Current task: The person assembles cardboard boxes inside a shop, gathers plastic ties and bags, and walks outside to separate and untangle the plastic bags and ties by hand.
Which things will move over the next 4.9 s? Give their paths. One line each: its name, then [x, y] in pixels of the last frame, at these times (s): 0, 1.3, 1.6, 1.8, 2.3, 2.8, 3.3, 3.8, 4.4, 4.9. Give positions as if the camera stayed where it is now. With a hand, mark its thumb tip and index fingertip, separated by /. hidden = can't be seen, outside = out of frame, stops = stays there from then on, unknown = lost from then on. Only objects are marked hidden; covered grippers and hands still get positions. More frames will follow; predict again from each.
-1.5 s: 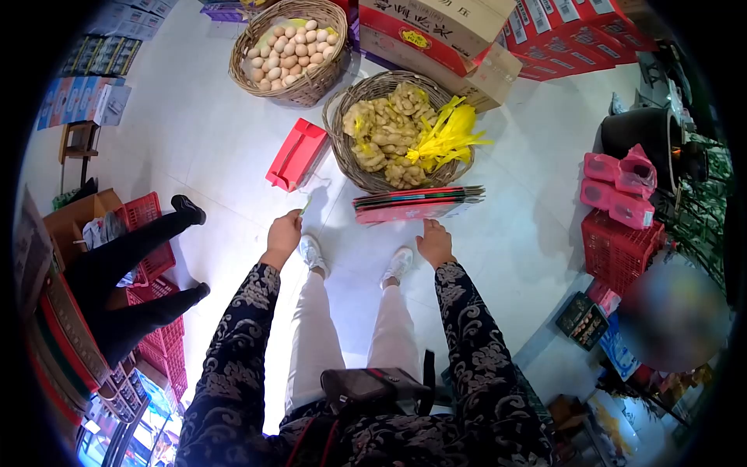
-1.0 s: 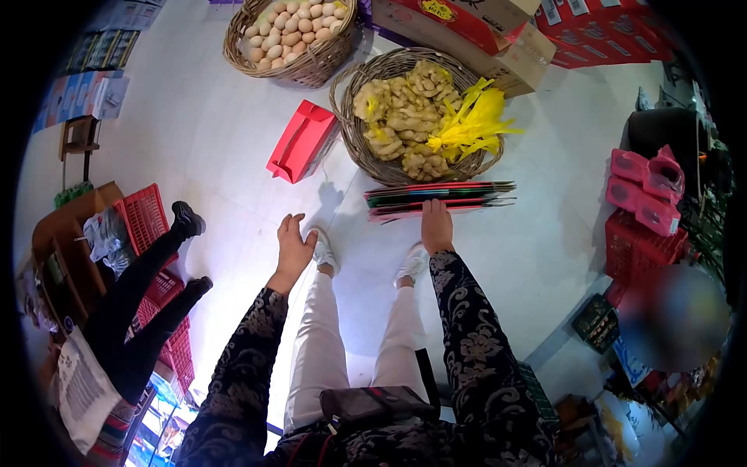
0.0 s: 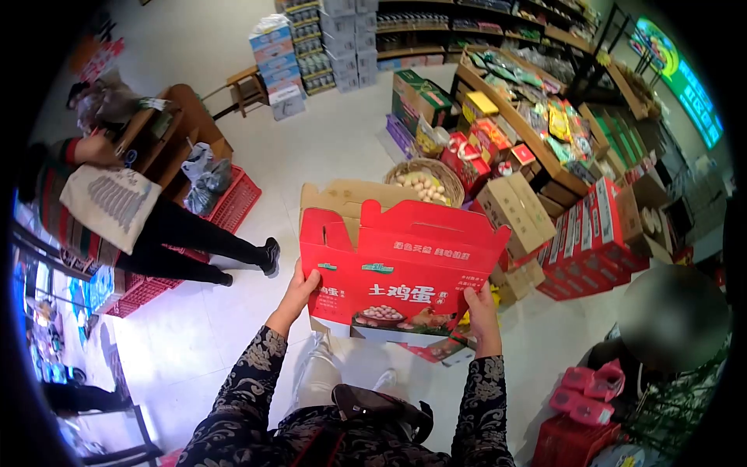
red egg gift box: [397, 269] [239, 296] [220, 297] [209, 305] [207, 307] [168, 326] [171, 330] [177, 344] [178, 313] [218, 303]
left hand: [316, 268]/[314, 254] [175, 292]/[189, 280] [164, 292]/[180, 283] [150, 296]/[172, 290] [134, 299]/[152, 269] [130, 395]/[95, 312] [109, 379]/[98, 333] [115, 351]/[114, 330] [118, 304]/[125, 283] [178, 306]/[193, 295]
right hand: [468, 285]/[467, 271] [262, 310]/[280, 270] [229, 294]/[249, 262] [206, 308]/[227, 262] [216, 335]/[234, 266] [268, 402]/[280, 311] [282, 399]/[294, 319] [246, 410]/[262, 306] [305, 372]/[293, 306] [254, 351]/[248, 333]

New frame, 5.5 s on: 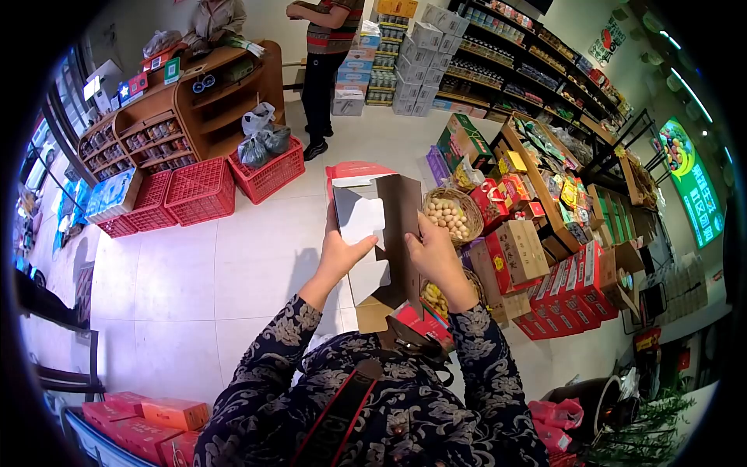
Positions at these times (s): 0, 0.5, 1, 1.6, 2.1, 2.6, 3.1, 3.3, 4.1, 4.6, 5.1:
red egg gift box: [371, 243] [373, 233] [382, 244] [376, 256] [375, 249] [370, 247] [378, 248] [379, 252] [382, 249] [368, 220] [382, 199]
left hand: [373, 240]/[341, 201] [365, 208]/[331, 171] [361, 193]/[365, 177] [365, 198]/[373, 188] [363, 176]/[369, 173] [350, 161]/[355, 158] [350, 173]/[354, 170] [358, 183]/[359, 174] [354, 198]/[357, 179] [321, 182]/[317, 166] [328, 191]/[319, 172]
right hand: [409, 236]/[410, 216] [405, 238]/[402, 213] [407, 226]/[405, 205] [386, 242]/[413, 192] [380, 203]/[409, 163] [366, 228]/[411, 176] [381, 230]/[400, 196] [389, 221]/[401, 199] [392, 218]/[395, 192] [431, 197]/[433, 175] [414, 221]/[453, 203]

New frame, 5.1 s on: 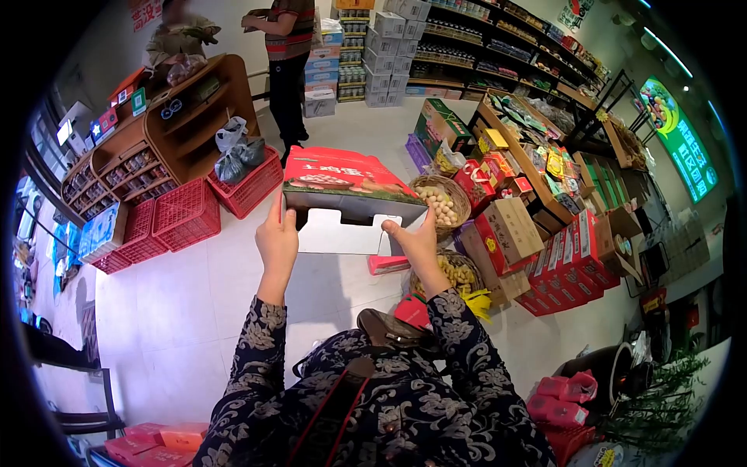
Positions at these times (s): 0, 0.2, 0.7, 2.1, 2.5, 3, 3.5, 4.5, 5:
red egg gift box: [348, 208] [343, 211] [361, 222] [361, 171] [341, 176] [324, 256] [342, 253] [340, 287] [336, 284]
left hand: [290, 209]/[280, 191] [281, 211]/[272, 197] [305, 225]/[293, 204] [275, 208]/[305, 193] [233, 200]/[255, 185] [247, 248]/[260, 241] [297, 259]/[303, 257] [313, 287]/[316, 279] [320, 293]/[322, 281]
right hand: [385, 225]/[426, 199] [385, 242]/[413, 197] [402, 225]/[425, 211] [432, 230]/[444, 192] [419, 306]/[421, 222] [403, 250]/[398, 204] [382, 253]/[384, 225] [371, 285]/[370, 286] [341, 293]/[339, 285]

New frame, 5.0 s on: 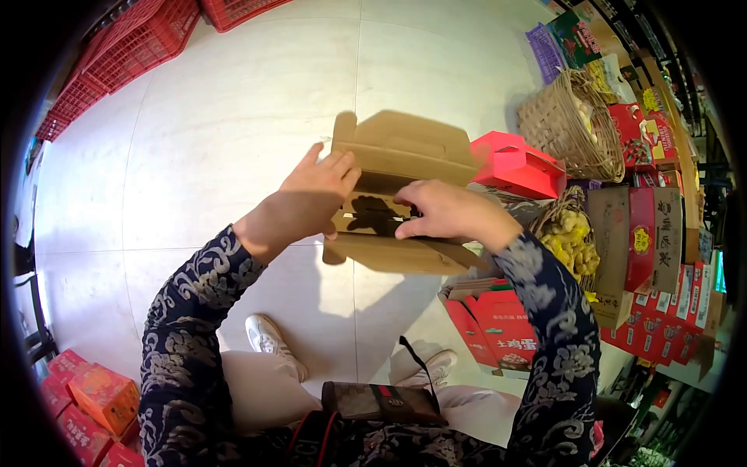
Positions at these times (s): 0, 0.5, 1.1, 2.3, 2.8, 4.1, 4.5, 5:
red egg gift box: [397, 198] [391, 218] [385, 225] [385, 230] [385, 230] [416, 199] [670, 264] [591, 399]
red egg gift box: [494, 329] [494, 329] [494, 329] [494, 329] [494, 329] [494, 329] [494, 329] [512, 327]
left hand: [331, 209]/[353, 172] [307, 233]/[335, 185] [303, 232]/[334, 182] [302, 239]/[331, 185] [305, 233]/[333, 184] [307, 218]/[337, 168] [481, 166]/[537, 131] [565, 325]/[583, 320]
right hand: [406, 235]/[403, 201] [365, 225]/[353, 214] [365, 213]/[359, 209] [360, 218]/[370, 218] [365, 222]/[368, 214] [421, 266]/[429, 244] [634, 287]/[654, 289] [576, 394]/[580, 404]

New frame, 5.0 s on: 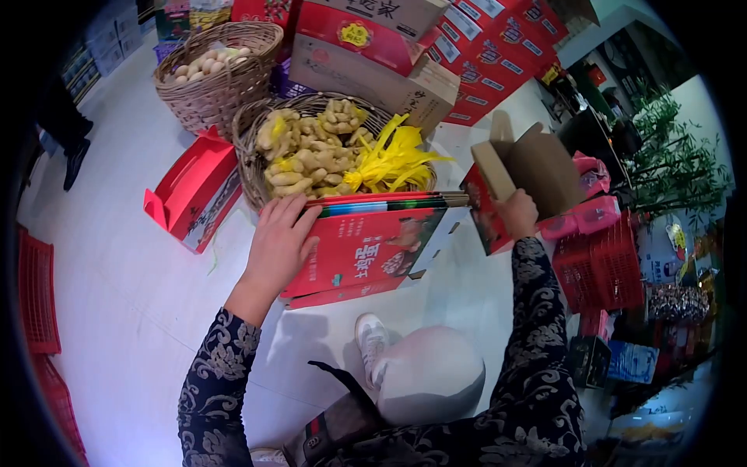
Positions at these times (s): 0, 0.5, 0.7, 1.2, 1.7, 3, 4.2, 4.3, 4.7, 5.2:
red egg gift box: [517, 184] [477, 166] [473, 160] [398, 172] stops
red egg gift box: [356, 253] [373, 250] [375, 261] [224, 318] [136, 315] [514, 171] [406, 364] [417, 371] [381, 378] [384, 363]
red egg gift box: hidden hidden hidden hidden hidden hidden [281, 267] [281, 267] [283, 271] [198, 257]
stack of flat green and red boxes: [379, 204] [379, 204] [379, 204] [379, 204] [379, 204] [325, 250] [392, 323] [396, 328] [355, 330] [361, 326]
left hand: [314, 238]/[319, 206] [319, 252]/[324, 228] [319, 263]/[322, 242] [154, 314]/[152, 311] [105, 372]/[116, 368] [256, 263]/[242, 239] [270, 407]/[288, 366] [277, 418]/[297, 381] [287, 419]/[298, 384] [313, 395]/[312, 354]
right hand: [497, 201]/[517, 199] [454, 161]/[464, 164] [468, 145]/[467, 146] [263, 290]/[255, 285] [153, 243]/[152, 247] [544, 220]/[522, 205] [449, 280]/[446, 287] [478, 270]/[479, 276] [353, 201]/[341, 176] [314, 205]/[311, 202]

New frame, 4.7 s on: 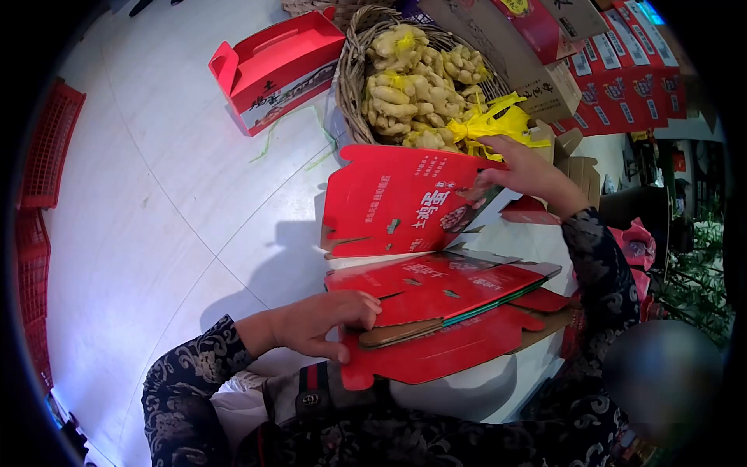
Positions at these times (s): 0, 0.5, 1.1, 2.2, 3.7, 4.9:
red egg gift box: [449, 350] [444, 333] [415, 311] [413, 293] [402, 243] [417, 311]
red egg gift box: [409, 204] [340, 147] [257, 179] [222, 212] [126, 177] [144, 171]
stack of flat green and red boxes: [444, 294] [438, 287] [406, 251] [407, 277] [376, 193] [397, 211]
left hand: [349, 369]/[366, 328] [362, 339]/[386, 299] [175, 166]/[173, 163] [141, 198]/[142, 193] [51, 242]/[51, 228] [64, 220]/[63, 204]
right hand: [487, 170]/[484, 138] [479, 161]/[472, 154] [402, 166]/[397, 161] [492, 311]/[464, 262] [450, 250]/[422, 206] [442, 215]/[445, 186]

